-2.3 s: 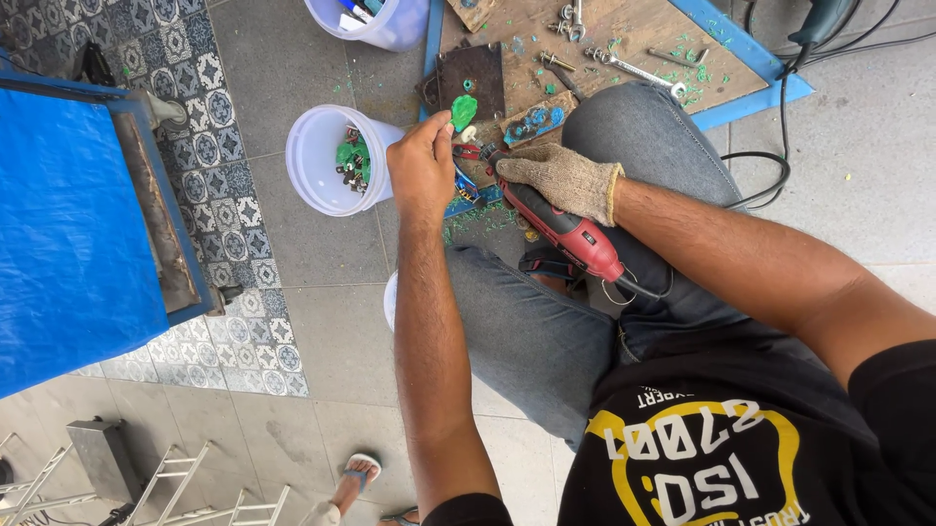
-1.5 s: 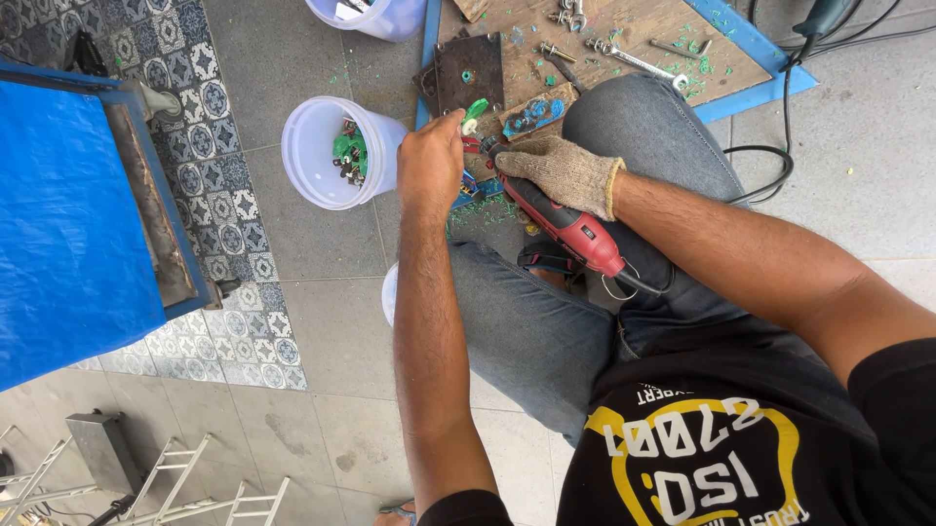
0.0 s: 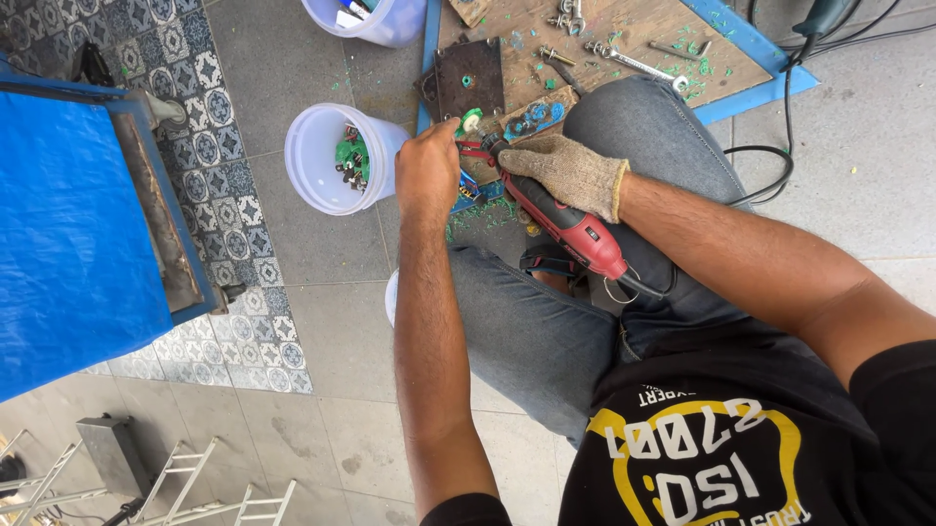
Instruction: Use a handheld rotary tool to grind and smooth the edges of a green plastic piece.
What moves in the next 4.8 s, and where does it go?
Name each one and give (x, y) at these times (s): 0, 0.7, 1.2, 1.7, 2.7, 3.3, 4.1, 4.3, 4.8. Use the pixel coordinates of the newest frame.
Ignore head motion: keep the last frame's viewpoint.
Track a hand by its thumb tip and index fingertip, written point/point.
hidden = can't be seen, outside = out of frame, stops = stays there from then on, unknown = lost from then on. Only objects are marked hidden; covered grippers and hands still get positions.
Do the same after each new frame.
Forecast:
left hand: (449, 140)/(453, 118) (445, 141)/(449, 119) (446, 144)/(448, 122) (445, 142)/(448, 121) (447, 141)/(452, 118) (448, 141)/(453, 120) (451, 125)/(446, 114) stops
right hand: (502, 160)/(502, 178) (507, 154)/(500, 167) (506, 157)/(502, 173) (507, 156)/(503, 176) (498, 163)/(496, 180) (498, 163)/(495, 179) (517, 153)/(510, 165) (523, 144)/(510, 157) (517, 149)/(501, 160)

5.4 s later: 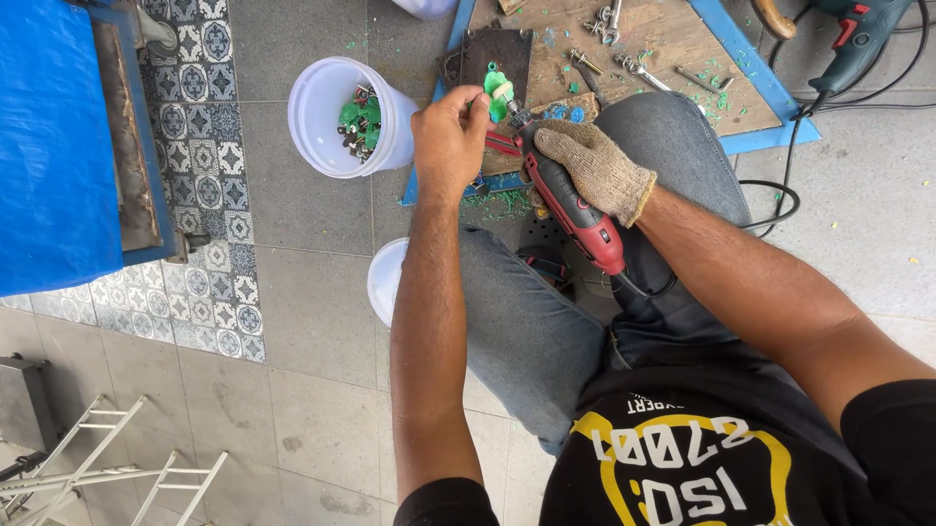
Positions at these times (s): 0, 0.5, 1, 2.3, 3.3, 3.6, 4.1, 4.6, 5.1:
green plastic piece: (496, 94) (495, 92) (495, 88) (493, 93) (485, 93) (493, 94) (484, 89) (512, 127) (505, 156)
red and gray rotary tool: (570, 203) (572, 202) (573, 205) (575, 208) (580, 215) (576, 215) (580, 222) (626, 223) (614, 190)
left hand: (486, 97)/(485, 93) (483, 97)/(481, 91) (480, 96)/(478, 88) (476, 100)/(475, 91) (469, 99)/(468, 90) (477, 100)/(474, 90) (470, 98)/(469, 89) (488, 127)/(491, 108) (483, 151)/(493, 141)
right hand: (540, 139)/(522, 146) (543, 138)/(525, 145) (544, 139)/(525, 151) (542, 142)/(525, 157) (546, 146)/(527, 160) (542, 146)/(523, 160) (541, 156)/(521, 167) (598, 197)/(586, 165) (587, 207)/(585, 140)

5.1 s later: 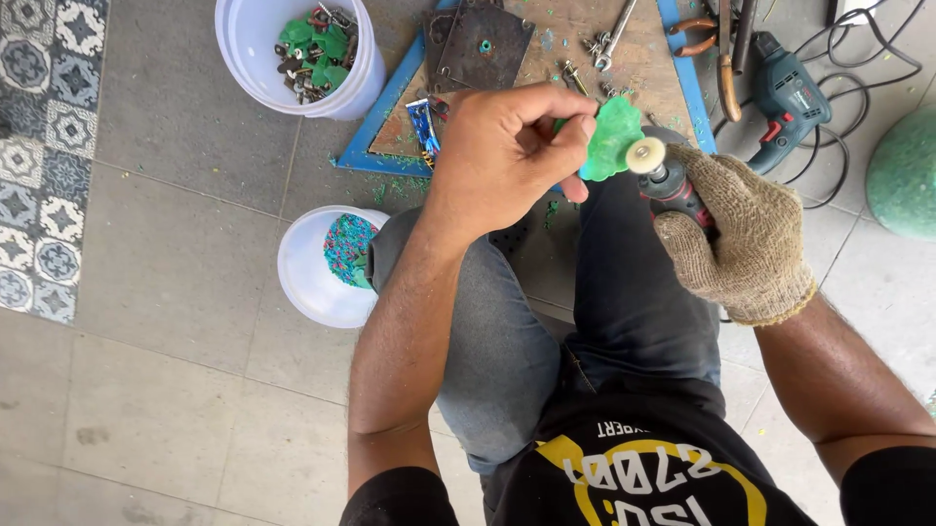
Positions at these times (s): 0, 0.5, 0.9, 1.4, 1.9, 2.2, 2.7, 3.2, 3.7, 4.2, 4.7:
green plastic piece: (610, 139) (611, 133) (620, 134) (624, 132) (623, 127) (630, 118) (634, 118) (639, 111) (641, 107) (639, 105) (615, 106)
red and gray rotary tool: (687, 209) (679, 217) (673, 220) (673, 217) (672, 223) (660, 223) (663, 225) (660, 220) (654, 217) (651, 210) (662, 220)
left hand: (588, 125)/(597, 117) (587, 128)/(595, 112) (599, 141)/(601, 111) (600, 143)/(604, 112) (599, 135)/(598, 104) (604, 134)/(608, 102) (605, 132)/(610, 98) (606, 132)/(613, 94) (606, 133)/(614, 97) (600, 131)/(608, 98) (583, 115)/(592, 88)
right hand: (651, 218)/(668, 151) (646, 226)/(672, 158) (640, 229)/(663, 163) (637, 229)/(661, 160) (643, 238)/(657, 171) (639, 239)/(648, 174) (642, 240)/(652, 175) (634, 234)/(648, 168) (632, 234)/(644, 170) (632, 228)/(643, 164) (642, 234)/(653, 171)

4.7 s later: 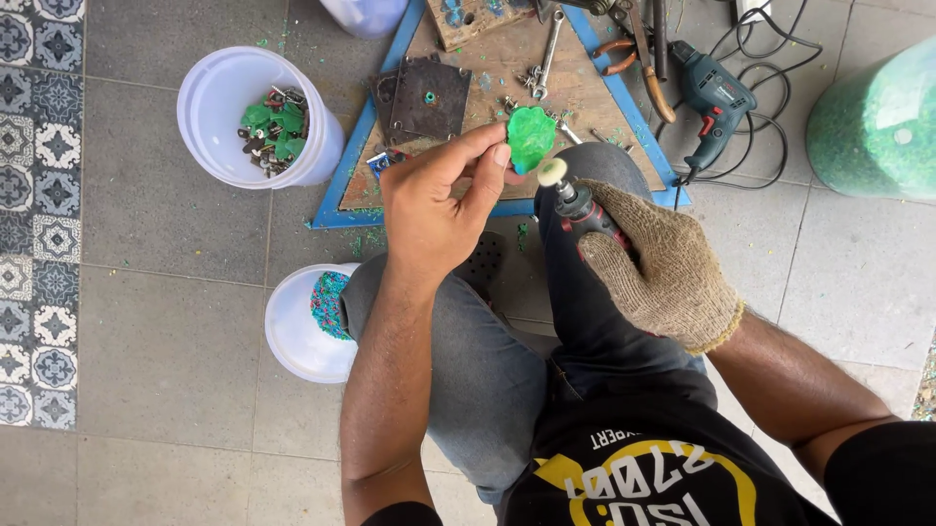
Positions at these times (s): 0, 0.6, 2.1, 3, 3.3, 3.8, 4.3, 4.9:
green plastic piece: (529, 137) (549, 141) (549, 161) (561, 156) (558, 155) (519, 143) (531, 152) (536, 158)
left hand: (504, 150)/(507, 125) (524, 166)/(525, 137) (532, 177)/(540, 143) (527, 176)/(545, 150) (528, 175)/(541, 149) (509, 168)/(502, 122) (518, 175)/(517, 131) (514, 171)/(524, 142)
right hand: (583, 244)/(583, 186) (589, 236)/(592, 176) (576, 233)/(577, 186) (572, 231)/(572, 185) (574, 229)/(573, 185) (581, 230)/(572, 195) (582, 215)/(570, 186) (588, 221)/(583, 180)

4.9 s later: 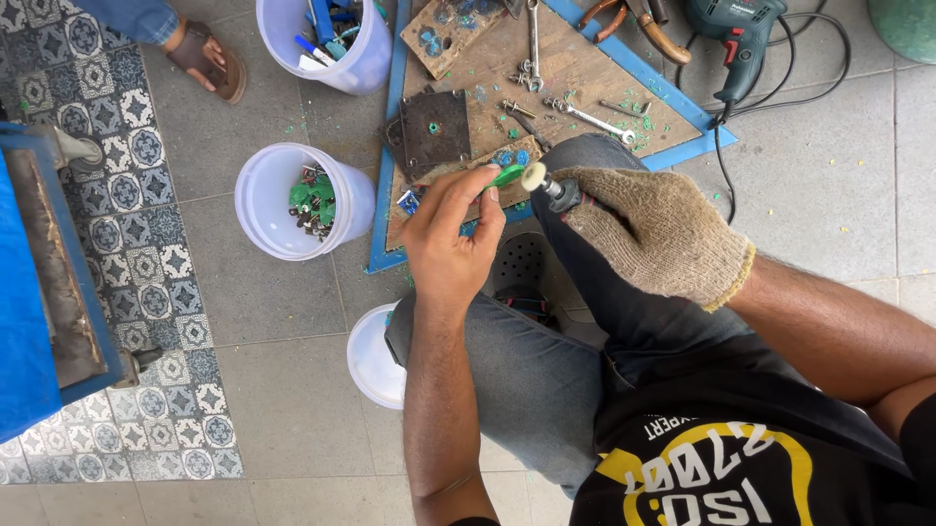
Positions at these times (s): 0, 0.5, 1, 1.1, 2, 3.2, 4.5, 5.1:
green plastic piece: (506, 175) (500, 188) (499, 187) (500, 189) (497, 183) (504, 171) (495, 167) (485, 163)
red and gray rotary tool: (594, 210) (592, 206) (594, 205) (595, 207) (584, 218) (572, 220) (573, 220) (576, 231)
left hand: (491, 192)/(486, 166) (493, 196)/(492, 163) (494, 197)/(489, 163) (494, 196)/(487, 162) (492, 193)/(485, 166) (490, 194)/(485, 161) (484, 190)/(471, 172) (474, 187)/(447, 172)
right hand: (572, 221)/(562, 179) (570, 216)/(560, 167) (572, 216)/(564, 170) (574, 217)/(566, 172) (566, 230)/(556, 183) (555, 228)/(546, 185) (548, 226)/(542, 186) (555, 231)/(541, 201)

